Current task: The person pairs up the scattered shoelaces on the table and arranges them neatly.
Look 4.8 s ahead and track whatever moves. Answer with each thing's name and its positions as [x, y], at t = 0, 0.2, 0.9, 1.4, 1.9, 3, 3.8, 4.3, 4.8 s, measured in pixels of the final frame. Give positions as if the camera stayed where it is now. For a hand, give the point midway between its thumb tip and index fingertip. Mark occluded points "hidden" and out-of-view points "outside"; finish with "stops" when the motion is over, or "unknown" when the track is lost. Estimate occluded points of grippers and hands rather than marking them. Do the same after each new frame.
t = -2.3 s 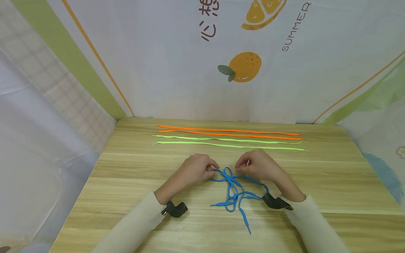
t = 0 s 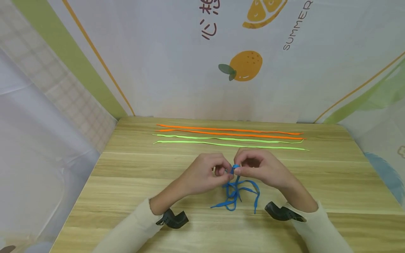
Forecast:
blue shoelace: [235, 176] [234, 172] [238, 168] [232, 148] [230, 148] [228, 141] [233, 139] [238, 138] [239, 136]
left hand: [227, 176] [229, 178] [228, 178] [215, 162] [197, 147] [179, 138] [179, 142] [177, 145] [173, 140]
right hand: [234, 172] [237, 170] [265, 158] [274, 152] [260, 158] [275, 151] [298, 142] [309, 134] [317, 136]

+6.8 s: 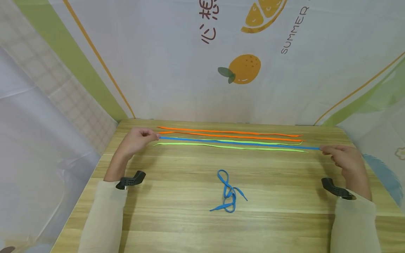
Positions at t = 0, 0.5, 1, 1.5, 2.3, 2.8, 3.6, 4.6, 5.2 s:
blue shoelace: [239, 143] [236, 148] [233, 151] stops
left hand: [155, 138] [154, 146] [155, 149] [157, 150] [157, 149] [156, 147] [162, 142] [198, 158] [211, 173]
right hand: [318, 148] [312, 151] [308, 149] [305, 150] [303, 153] [306, 154] [305, 146] [255, 156] [232, 170]

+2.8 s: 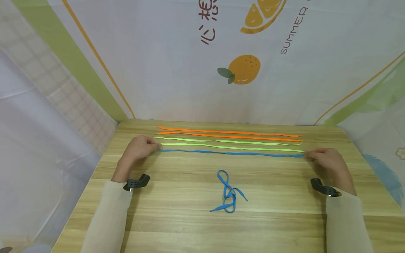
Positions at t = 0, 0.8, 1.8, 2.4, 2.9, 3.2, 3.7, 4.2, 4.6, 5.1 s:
blue shoelace: [229, 192] [229, 192] [229, 192] [229, 192] [229, 192] [230, 190] [231, 190] [232, 185] [235, 167] [240, 161]
left hand: [156, 148] [162, 142] [198, 158] [211, 173] [214, 177] [214, 177] [215, 178] [214, 173] [210, 171] [206, 163]
right hand: [307, 154] [305, 146] [255, 156] [232, 171] [226, 177] [225, 178] [227, 175] [233, 170] [238, 168] [248, 163]

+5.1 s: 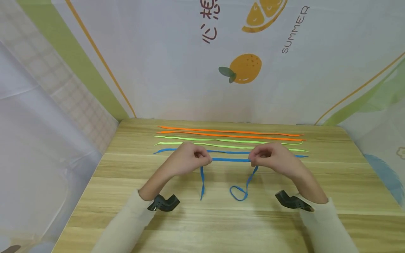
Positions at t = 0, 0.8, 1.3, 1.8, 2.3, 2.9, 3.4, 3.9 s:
blue shoelace: [240, 160] [241, 152] [233, 148] [232, 145] [232, 143] [235, 143] [238, 142] [241, 141]
left hand: [207, 162] [189, 150] [181, 146] [175, 144] [171, 142] [169, 141] [167, 140] [162, 139]
right hand: [249, 162] [264, 156] [273, 153] [282, 149] [292, 147] [307, 146] [319, 142] [327, 143]

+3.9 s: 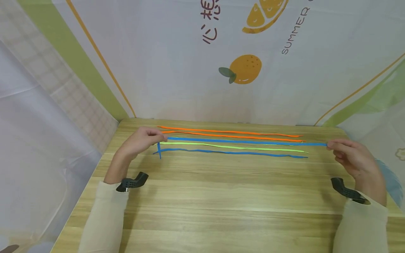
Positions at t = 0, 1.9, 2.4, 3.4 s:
blue shoelace: [240, 142] [237, 162] [234, 162] hidden
left hand: [162, 139] [153, 157] [154, 158] unknown
right hand: [326, 144] [317, 161] [310, 162] unknown

